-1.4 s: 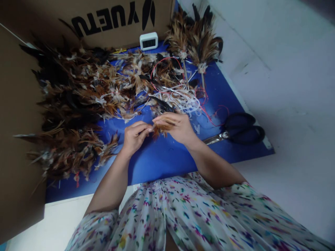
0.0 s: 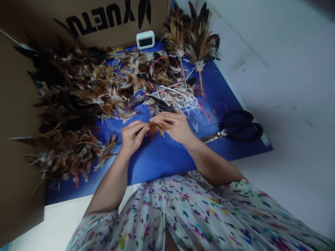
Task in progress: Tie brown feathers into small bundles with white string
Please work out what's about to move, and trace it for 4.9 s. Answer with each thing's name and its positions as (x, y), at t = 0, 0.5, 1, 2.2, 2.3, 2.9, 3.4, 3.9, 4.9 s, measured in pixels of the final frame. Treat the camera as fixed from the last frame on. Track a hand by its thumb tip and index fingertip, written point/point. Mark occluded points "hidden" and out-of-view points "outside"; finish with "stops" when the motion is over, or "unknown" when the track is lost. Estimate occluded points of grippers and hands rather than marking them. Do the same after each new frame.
small brown feather bundle: (156, 127) (153, 121) (153, 121) (142, 109) (142, 109) (138, 107) (142, 110) (151, 116) (152, 117)
left hand: (149, 127)/(150, 129) (150, 127)/(149, 131) (152, 129)/(151, 132) (143, 121)/(141, 122) (144, 122)/(142, 122) (142, 120)/(141, 121) (146, 122)/(145, 125) (153, 129)/(151, 131) (154, 131)/(153, 134)
right hand: (154, 121)/(152, 125) (156, 119)/(152, 117) (156, 120)/(153, 117) (177, 114)/(174, 117) (177, 114)/(174, 117) (162, 118)/(164, 111) (154, 119)/(158, 116) (154, 124)/(157, 120) (153, 128)/(155, 125)

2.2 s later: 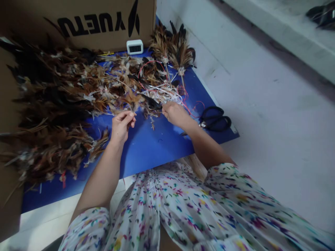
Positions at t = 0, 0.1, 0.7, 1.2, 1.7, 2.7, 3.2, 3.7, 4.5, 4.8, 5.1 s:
small brown feather bundle: (135, 103) (135, 103) (130, 102) (134, 104) (143, 108) stops
left hand: (136, 114)/(134, 116) (136, 114)/(134, 116) (134, 113)/(133, 115) (138, 115)/(137, 118) (145, 120)/(143, 124) (145, 121)/(144, 126) (146, 122)/(145, 126) (146, 122)/(145, 127) (147, 123)/(146, 128) (147, 123)/(145, 127) (145, 120)/(143, 125)
right hand: (165, 111)/(163, 114) (165, 111)/(163, 113) (152, 111)/(154, 106) (145, 111)/(149, 110) (145, 114)/(148, 113) (144, 118)/(146, 117) (145, 120)/(146, 118) (145, 121)/(147, 119) (145, 121)/(147, 120) (145, 121)/(148, 120) (145, 120)/(147, 117)

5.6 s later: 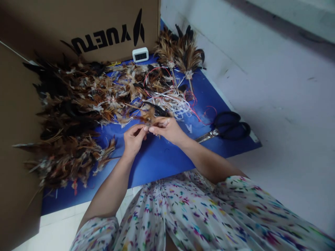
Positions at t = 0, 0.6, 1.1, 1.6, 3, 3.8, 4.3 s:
small brown feather bundle: (149, 117) (158, 122) (160, 120) (160, 120) (156, 132) (129, 112) (134, 112)
left hand: (147, 127)/(148, 129) (152, 131)/(153, 132) (153, 133)/(153, 134) (154, 132)/(153, 133) (151, 129)/(150, 131) (134, 118)/(131, 123) (140, 120)/(137, 124)
right hand: (147, 132)/(150, 129) (147, 129)/(152, 128) (149, 129)/(154, 130) (150, 128)/(154, 128) (163, 116)/(163, 115) (169, 113)/(164, 116) (160, 122)/(160, 122)

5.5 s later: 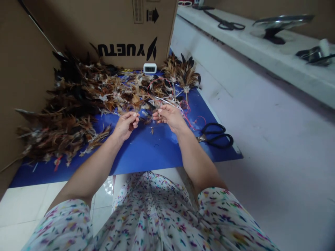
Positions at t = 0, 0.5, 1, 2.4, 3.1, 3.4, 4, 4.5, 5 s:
small brown feather bundle: (136, 103) (147, 119) (152, 123) (149, 121) (144, 111) (137, 101) (133, 99) (135, 98) (136, 99)
piece of white string: (153, 109) (155, 108) (151, 116) (146, 119) (155, 103) (156, 100) (148, 102) (145, 106) (146, 108)
left hand: (139, 114)/(138, 116) (144, 119)/(142, 121) (145, 122)/(145, 124) (143, 121)/(146, 122) (140, 114)/(138, 117) (137, 111)/(134, 114) (134, 109)/(132, 112) (134, 109)/(132, 112) (136, 110)/(134, 114)
right hand: (157, 110)/(159, 110) (155, 110)/(159, 109) (152, 113)/(157, 114) (147, 117)/(151, 120) (167, 98)/(165, 104) (172, 99)/(172, 99) (166, 107)/(165, 106) (158, 112)/(155, 109) (159, 109)/(157, 111)

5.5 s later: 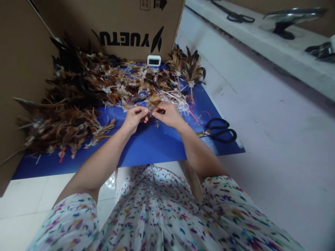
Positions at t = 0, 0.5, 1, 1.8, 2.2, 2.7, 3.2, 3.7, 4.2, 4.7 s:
small brown feather bundle: (153, 102) (148, 94) (146, 94) (145, 94) (145, 92) (146, 91) (147, 94) (148, 96) (141, 89) (151, 97)
piece of white string: (150, 112) (150, 110) (148, 110) (147, 110) (148, 109) (151, 106) (151, 110) (150, 110) (149, 105) (151, 112)
left hand: (152, 109)/(149, 112) (147, 106)/(144, 109) (147, 107)/(144, 109) (147, 106)/(144, 109) (145, 106)/(142, 108) (145, 106)/(143, 108) (149, 109)/(146, 111) (149, 108)/(146, 111) (142, 102)/(140, 106) (151, 108)/(146, 112)
right hand: (154, 113)/(153, 115) (156, 111)/(156, 113) (149, 116)/(147, 105) (149, 112)/(150, 110) (152, 109)/(153, 109) (157, 105)/(157, 106) (155, 109)/(153, 112) (153, 112)/(152, 114) (156, 109)/(155, 110) (155, 114)/(153, 114)

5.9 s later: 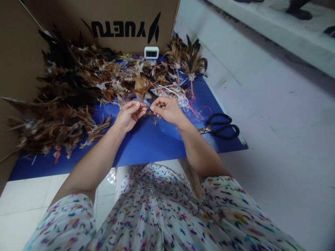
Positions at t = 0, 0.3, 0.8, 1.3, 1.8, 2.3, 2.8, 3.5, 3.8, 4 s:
small brown feather bundle: (141, 88) (141, 87) (150, 96) (151, 101) (155, 111) (153, 98) (154, 101) (151, 108) (160, 112) (153, 100)
left hand: (142, 103)/(139, 106) (142, 102)/(138, 106) (145, 104)/(142, 107) (144, 108)/(144, 112) (149, 114)/(151, 116) (147, 107)/(145, 108) (146, 108)/(146, 112) (148, 112)/(150, 116) (152, 114)/(149, 117) (150, 109)/(146, 112)

